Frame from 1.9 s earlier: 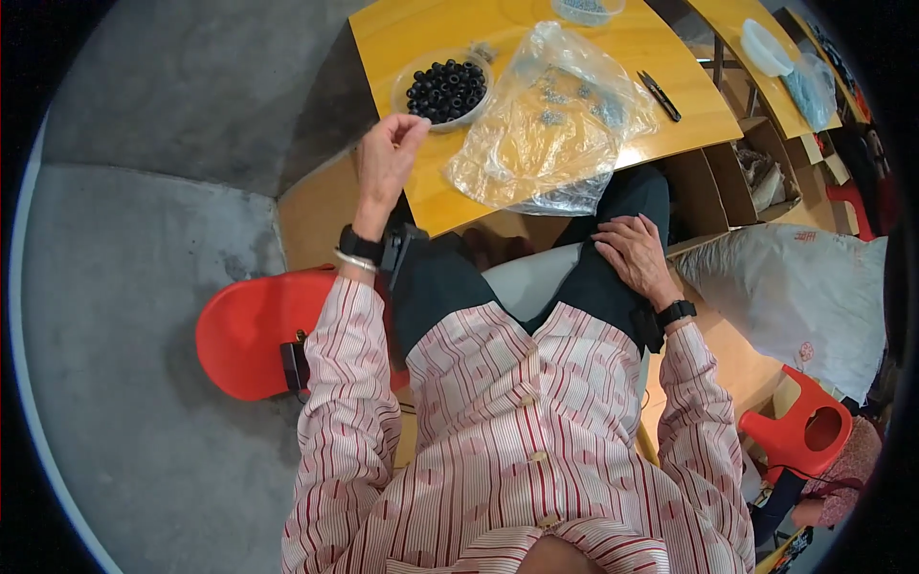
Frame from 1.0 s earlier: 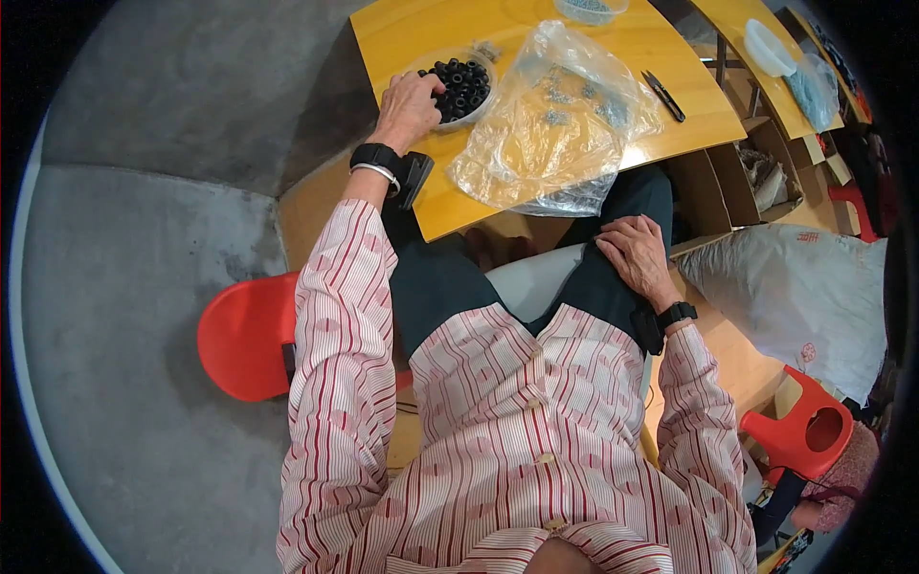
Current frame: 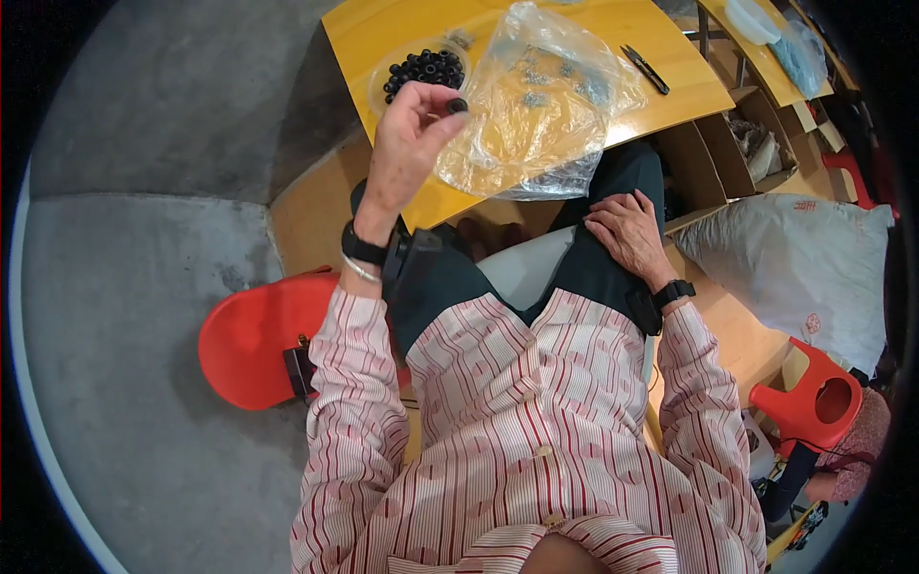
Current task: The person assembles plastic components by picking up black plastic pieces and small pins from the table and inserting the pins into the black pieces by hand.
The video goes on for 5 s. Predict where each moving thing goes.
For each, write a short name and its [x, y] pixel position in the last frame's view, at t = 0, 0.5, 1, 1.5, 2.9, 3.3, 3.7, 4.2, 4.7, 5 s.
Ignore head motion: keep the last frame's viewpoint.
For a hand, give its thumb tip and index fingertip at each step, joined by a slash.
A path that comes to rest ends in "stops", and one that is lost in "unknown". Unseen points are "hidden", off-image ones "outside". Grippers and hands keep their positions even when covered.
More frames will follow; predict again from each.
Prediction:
black plastic cylindrical piece: [457, 106] [488, 151] [490, 157] [496, 168] [491, 148] stops
small metal pin: hidden hidden hidden hidden hidden hidden hidden [556, 104] [499, 143] [498, 147]
left hand: [464, 119]/[456, 100] [491, 167]/[485, 140] [500, 174]/[496, 146] [510, 182]/[495, 160] [501, 156]/[490, 142] stops
right hand: [594, 228]/[590, 222] [593, 227]/[590, 221] [593, 226]/[589, 220] [591, 227]/[588, 221] [592, 140]/[591, 133] [563, 109]/[563, 101] [561, 113]/[562, 106] [566, 113]/[565, 105] [525, 155]/[510, 136] [525, 153]/[507, 134]

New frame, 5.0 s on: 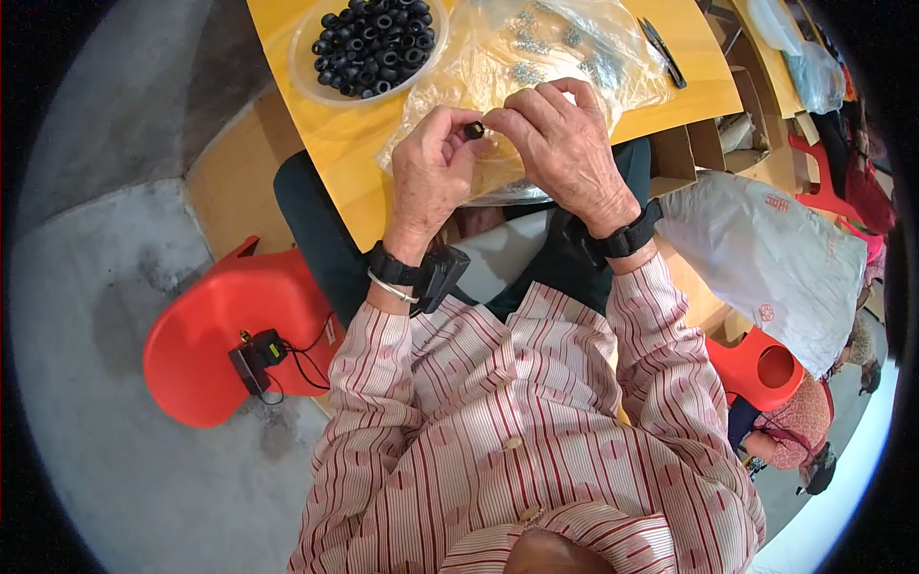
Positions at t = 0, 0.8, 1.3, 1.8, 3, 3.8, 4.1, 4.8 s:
black plastic cap piece: hidden hidden hidden hidden [494, 93] [490, 125] [490, 127] [497, 136]
right hand: [514, 138]/[494, 114] [513, 154]/[490, 127] [449, 78]/[433, 65] [374, 46]/[354, 42] [510, 97]/[491, 86] [496, 131]/[488, 117] [496, 134]/[491, 120] [502, 149]/[502, 134]

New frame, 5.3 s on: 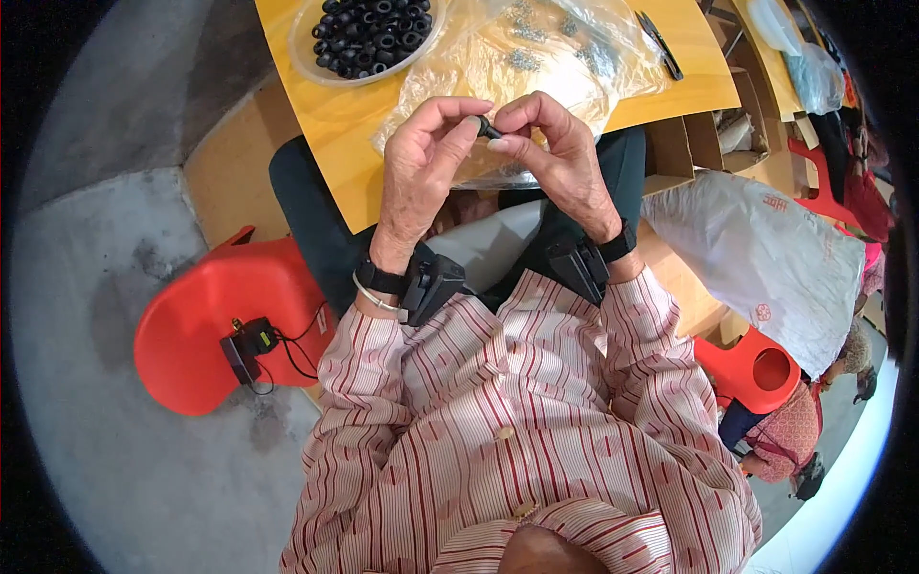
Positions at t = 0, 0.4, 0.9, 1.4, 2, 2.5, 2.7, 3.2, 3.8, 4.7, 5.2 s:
black plastic cylindrical piece: [481, 125] [488, 133] [488, 137] [486, 141] [500, 142] [498, 148] [497, 154] [494, 178] [498, 186] [505, 178] [505, 178]
black plastic cap piece: [492, 133] [495, 143] [495, 155] [496, 160] [508, 152] [503, 159] [499, 165] [494, 195] [509, 193] stops
left hand: [471, 126]/[488, 113] [479, 134]/[491, 119] [493, 144]/[502, 125] [490, 151]/[498, 126] [489, 132]/[508, 123] [493, 150]/[510, 132] [490, 152]/[507, 134] [491, 181]/[490, 121] [496, 187]/[505, 143] [502, 182]/[499, 168] [506, 183]/[499, 171]
right hand: [496, 143]/[501, 129] [494, 153]/[503, 139] [490, 163]/[509, 148] [494, 173]/[523, 155] [509, 164]/[531, 160] [504, 167]/[525, 163] [497, 174]/[527, 163] [492, 205]/[507, 161] [486, 212]/[513, 175] [494, 215]/[523, 167] [495, 217]/[525, 172]

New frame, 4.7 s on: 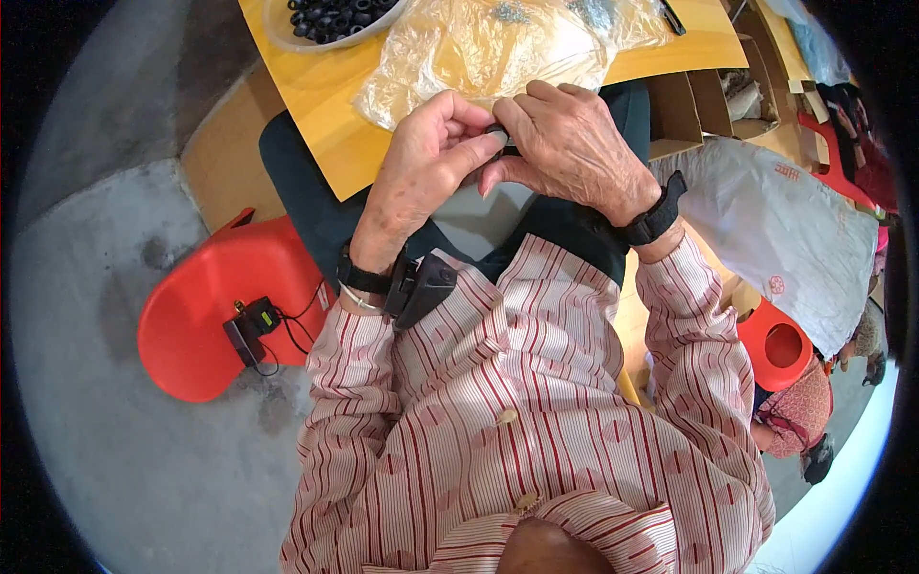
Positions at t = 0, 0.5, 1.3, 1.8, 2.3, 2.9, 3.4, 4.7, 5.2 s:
black plastic cylindrical piece: [497, 135] [497, 136] [500, 147] [498, 149] [502, 157] [503, 165] [504, 168] [510, 189] hidden
black plastic cap piece: [508, 149] [509, 153] [511, 162] [509, 163] [513, 166] [504, 174] [503, 176] [510, 200] hidden
left hand: [494, 139]/[490, 125] [499, 140]/[490, 129] [499, 154]/[492, 141] [500, 152]/[488, 142] [500, 161]/[489, 157] [497, 158]/[489, 162] [495, 158]/[491, 165] [519, 238]/[517, 158] [505, 224]/[518, 213]
right hand: [487, 175]/[516, 123] [489, 177]/[519, 129] [487, 199]/[518, 143] [488, 190]/[513, 144] [490, 193]/[506, 151] [490, 200]/[506, 154] [488, 196]/[515, 161] [486, 224]/[488, 181] [512, 225]/[498, 248]

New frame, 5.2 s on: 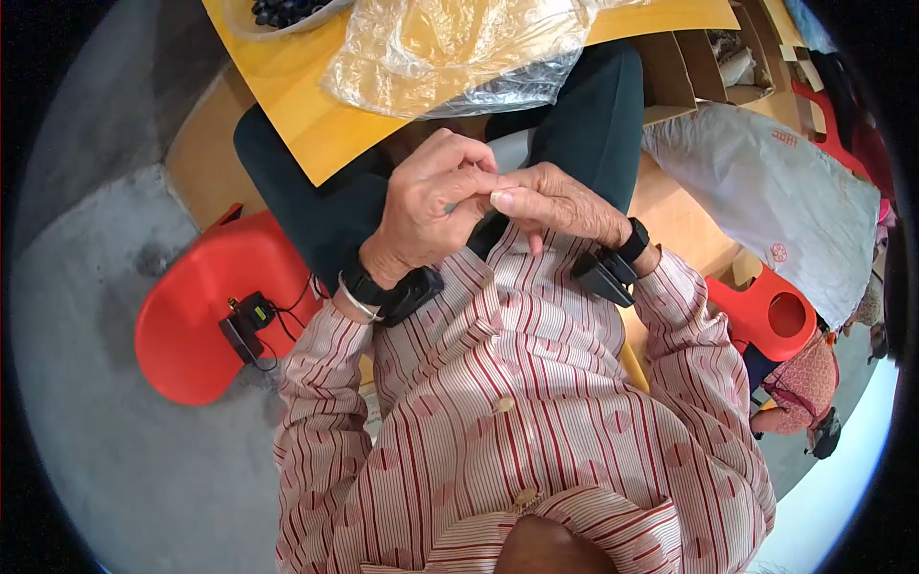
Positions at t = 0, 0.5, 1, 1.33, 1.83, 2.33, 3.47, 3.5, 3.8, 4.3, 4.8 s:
left hand: [489, 195]/[502, 183] [503, 189]/[504, 180] [512, 162]/[519, 155] [509, 165]/[513, 157] [505, 172]/[514, 119] [498, 168]/[511, 127] [496, 174]/[509, 152] [497, 174]/[509, 153] [497, 172]/[504, 157] [503, 176]/[510, 156] [501, 176]/[503, 159]
right hand: [496, 195]/[485, 221] [512, 170]/[521, 212] [527, 138]/[515, 181] [532, 118]/[536, 143] [494, 96]/[495, 91] [498, 98]/[496, 93] [505, 101]/[507, 97] [506, 101]/[507, 97] [507, 105]/[506, 105] [504, 107]/[509, 108] [501, 116]/[511, 107]

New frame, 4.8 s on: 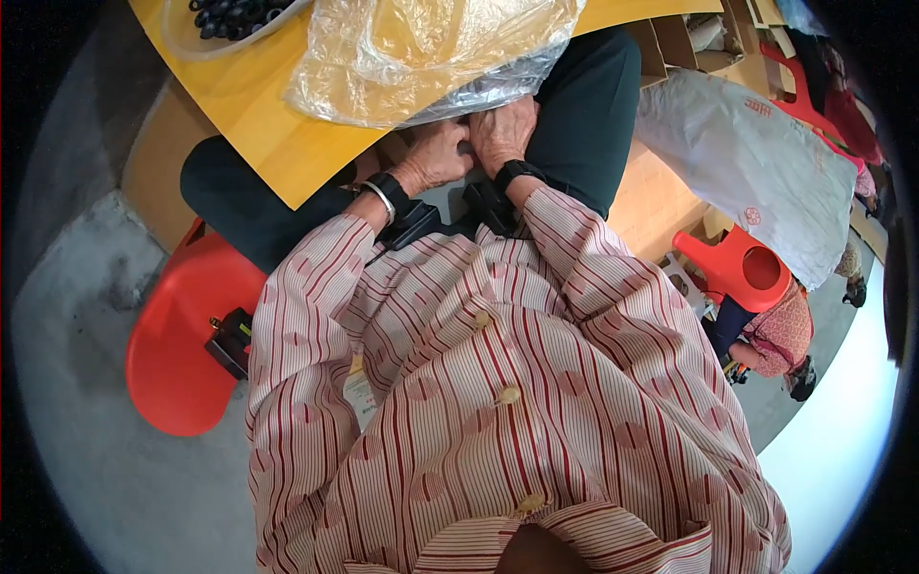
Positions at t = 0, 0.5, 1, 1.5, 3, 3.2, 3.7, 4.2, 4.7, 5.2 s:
black plastic cylindrical piece: hidden hidden hidden hidden hidden hidden [459, 137] [471, 178] [500, 214] [516, 231]
left hand: [474, 160]/[474, 142] [474, 164]/[472, 147] [472, 169]/[476, 146] [477, 168]/[474, 149] [467, 177]/[466, 145] [462, 168]/[464, 147] [453, 150]/[448, 146] [464, 186]/[459, 176] [478, 222]/[472, 219] [488, 239]/[488, 229]
right hand: [470, 99]/[479, 88] [468, 104]/[477, 101] [467, 112]/[476, 104] [471, 106]/[477, 98] [460, 114]/[472, 107] [452, 112]/[460, 106] [485, 109]/[472, 106] [474, 215]/[465, 158] [487, 239]/[509, 199] [501, 255]/[525, 218]

